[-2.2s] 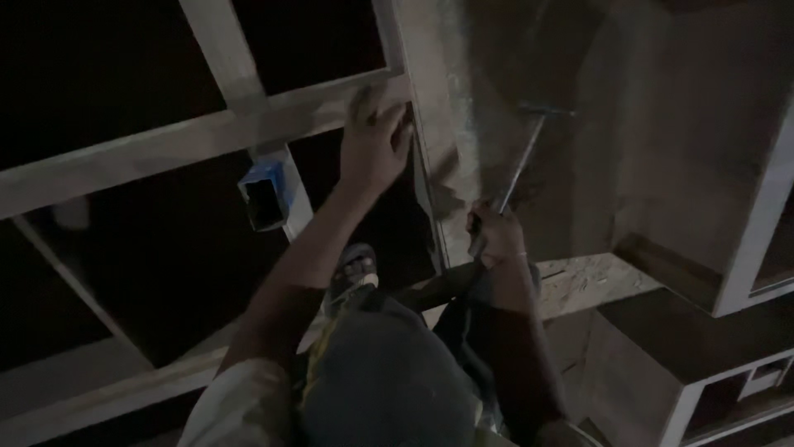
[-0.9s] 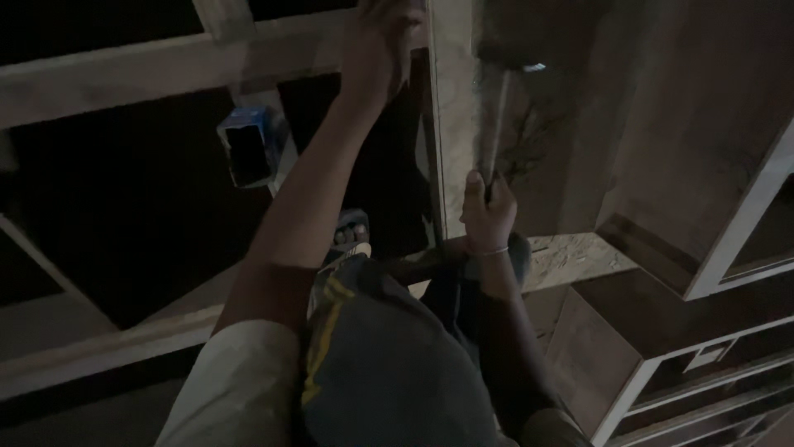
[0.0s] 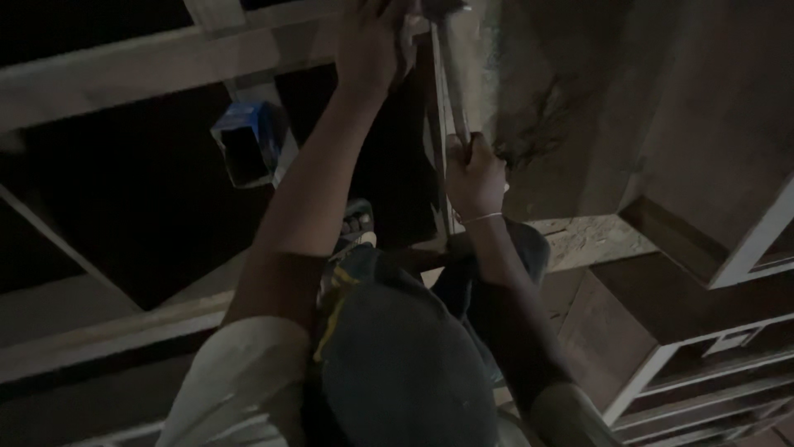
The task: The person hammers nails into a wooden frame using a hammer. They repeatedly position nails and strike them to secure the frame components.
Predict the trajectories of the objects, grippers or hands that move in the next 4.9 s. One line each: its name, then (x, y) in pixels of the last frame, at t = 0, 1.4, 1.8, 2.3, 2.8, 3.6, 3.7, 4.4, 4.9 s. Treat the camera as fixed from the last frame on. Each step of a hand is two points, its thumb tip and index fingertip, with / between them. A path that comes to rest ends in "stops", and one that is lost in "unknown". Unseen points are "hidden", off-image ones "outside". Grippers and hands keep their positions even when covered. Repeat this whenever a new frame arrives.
metal-headed hammer: (453, 75) (462, 82) (534, 123) (464, 84) (521, 85) (492, 109) (492, 104) (492, 100) (502, 95)
left hand: (405, 16)/outside (411, 34)/outside (414, 33)/outside (412, 28)/(400, 6) (404, 28)/outside (232, 166)/(226, 156) (235, 169)/(231, 167) outside outside
right hand: (452, 140)/(461, 156) (456, 156)/(476, 183) (482, 179)/(480, 188) (463, 157)/(473, 169) (474, 144)/(478, 169) (465, 162)/(461, 178) (470, 162)/(460, 177) (469, 156)/(463, 182) (476, 154)/(463, 172)

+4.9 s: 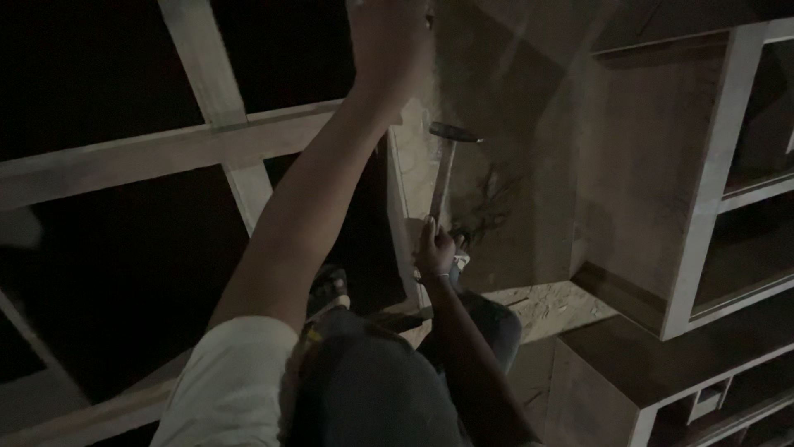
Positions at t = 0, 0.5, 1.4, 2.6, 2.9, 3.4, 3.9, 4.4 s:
metal-headed hammer: (444, 174) (443, 216) (453, 210) (328, 184) (332, 181) (318, 176) (350, 177) (345, 176)
left hand: (412, 11)/(415, 16) (393, 252)/(388, 258) (273, 198)/(263, 169) (221, 159)/(215, 150) (256, 143)/(250, 140) (264, 140)/(257, 141) (250, 162)/(231, 139) (206, 167)/(185, 144)
right hand: (430, 220)/(421, 237) (422, 242)/(411, 241) (403, 255)/(400, 263) (342, 239)/(364, 246) (345, 237)/(365, 250) (337, 230)/(358, 236) (356, 237)/(368, 240) (352, 234)/(362, 241)

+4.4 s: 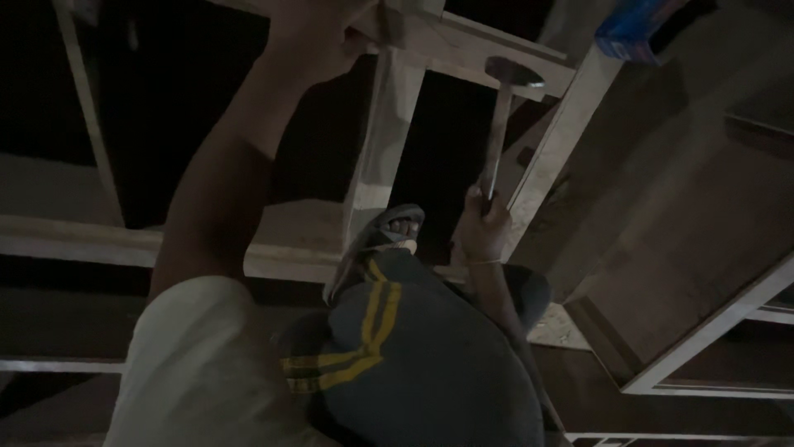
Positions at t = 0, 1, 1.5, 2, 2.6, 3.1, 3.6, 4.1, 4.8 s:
metal-headed hammer: (499, 127) (598, 174) (543, 188) (526, 121) (499, 106) (472, 86) (435, 85) (409, 79) (458, 96)
left hand: (375, 45)/(368, 7) (368, 38)/outside (369, 39)/outside (364, 39)/outside (386, 102)/(383, 60) (361, 154)/(358, 147) (350, 15)/(346, 15) (347, 14)/(353, 12) (329, 31)/(327, 12)
right hand: (476, 188)/(476, 198) (510, 191)/(503, 199) (470, 179)/(483, 176) (477, 170)/(480, 199) (435, 186)/(447, 180) (407, 175)/(413, 170) (432, 165)/(445, 157) (418, 153)/(437, 147) (453, 172)/(467, 184)

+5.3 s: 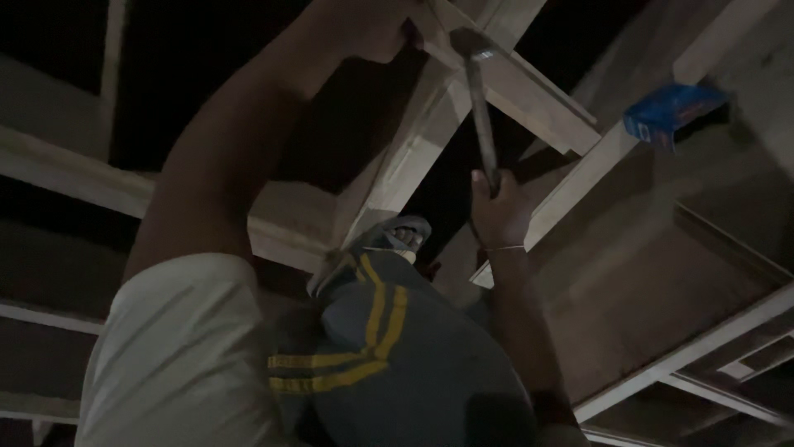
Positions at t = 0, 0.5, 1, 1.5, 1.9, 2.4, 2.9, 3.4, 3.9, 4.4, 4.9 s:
metal-headed hammer: (480, 106) (491, 75) (574, 191) (464, 98) (473, 110) (518, 158) (539, 135) (456, 144) (376, 145) (382, 110) (337, 32)
left hand: (411, 32)/(417, 10) (418, 34)/(421, 15) (415, 45)/(422, 26) (417, 36)/outside (364, 37)/outside (356, 11)/outside (369, 13)/outside (353, 73)/(387, 15) (269, 146)/(265, 129) outside outside
right hand: (476, 174)/(490, 184) (490, 173)/(502, 175) (493, 177)/(500, 185) (467, 171)/(481, 185) (467, 171)/(480, 184) (481, 227)/(481, 226) (457, 188)/(462, 180) (376, 148)/(383, 152) (319, 154)/(322, 151) (326, 173)/(330, 172) (295, 124)/(329, 97)

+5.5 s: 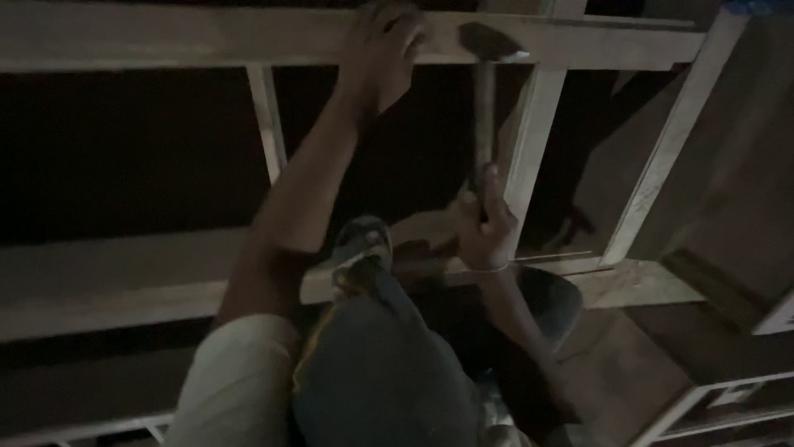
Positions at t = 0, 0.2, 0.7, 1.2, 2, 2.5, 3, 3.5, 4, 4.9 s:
metal-headed hammer: (485, 112) (493, 122) (454, 106) (462, 92) (534, 128) (461, 96) (470, 122) (464, 125) (467, 105) (359, 89)
left hand: (422, 42)/(419, 22) (391, 70)/(380, 10) (392, 65)/(382, 14) (393, 60)/(386, 19) (388, 60)/(384, 23) (383, 49)/(382, 8) (422, 195)/(424, 168) (416, 197)/(418, 189) (290, 61)/(293, 44) (294, 44)/(298, 35)
right hand: (471, 194)/(494, 163) (476, 200)/(510, 169) (454, 192)/(471, 160) (472, 186)/(478, 164) (470, 174)/(475, 145) (462, 176)/(469, 157) (442, 192)/(443, 163) (445, 197)/(436, 179) (448, 187)/(449, 179) (392, 172)/(389, 137)

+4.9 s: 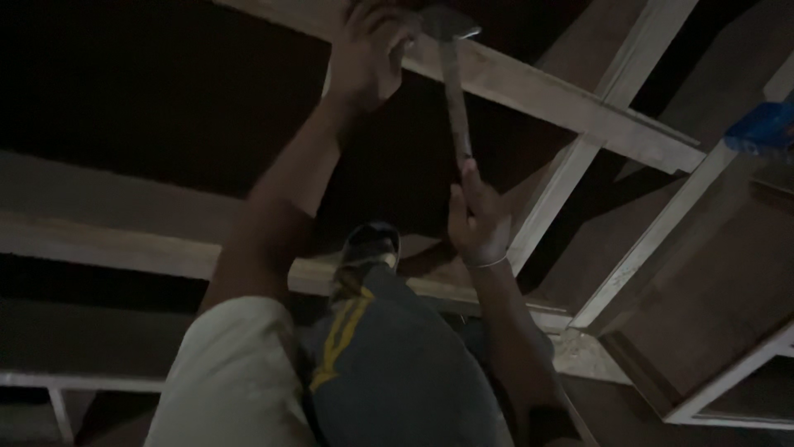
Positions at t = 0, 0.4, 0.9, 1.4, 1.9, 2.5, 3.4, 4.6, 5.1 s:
metal-headed hammer: (455, 97) (504, 130) (450, 89) (524, 174) (450, 83) (443, 105) (472, 119) (324, 40) (405, 67)
left hand: (400, 36)/(409, 30) (388, 61)/(380, 1) (370, 49)/(373, 9) (373, 58)/outside (370, 45)/(379, 14) (378, 56)/(381, 14) (427, 202)/(429, 189) outside outside
right hand: (454, 181)/(469, 148) (473, 200)/(505, 170) (457, 183)/(470, 154) (465, 193)/(472, 183) (459, 173)/(466, 145) (456, 179)/(469, 154) (439, 201)/(431, 169) (378, 134)/(359, 90) (420, 162)/(445, 117)

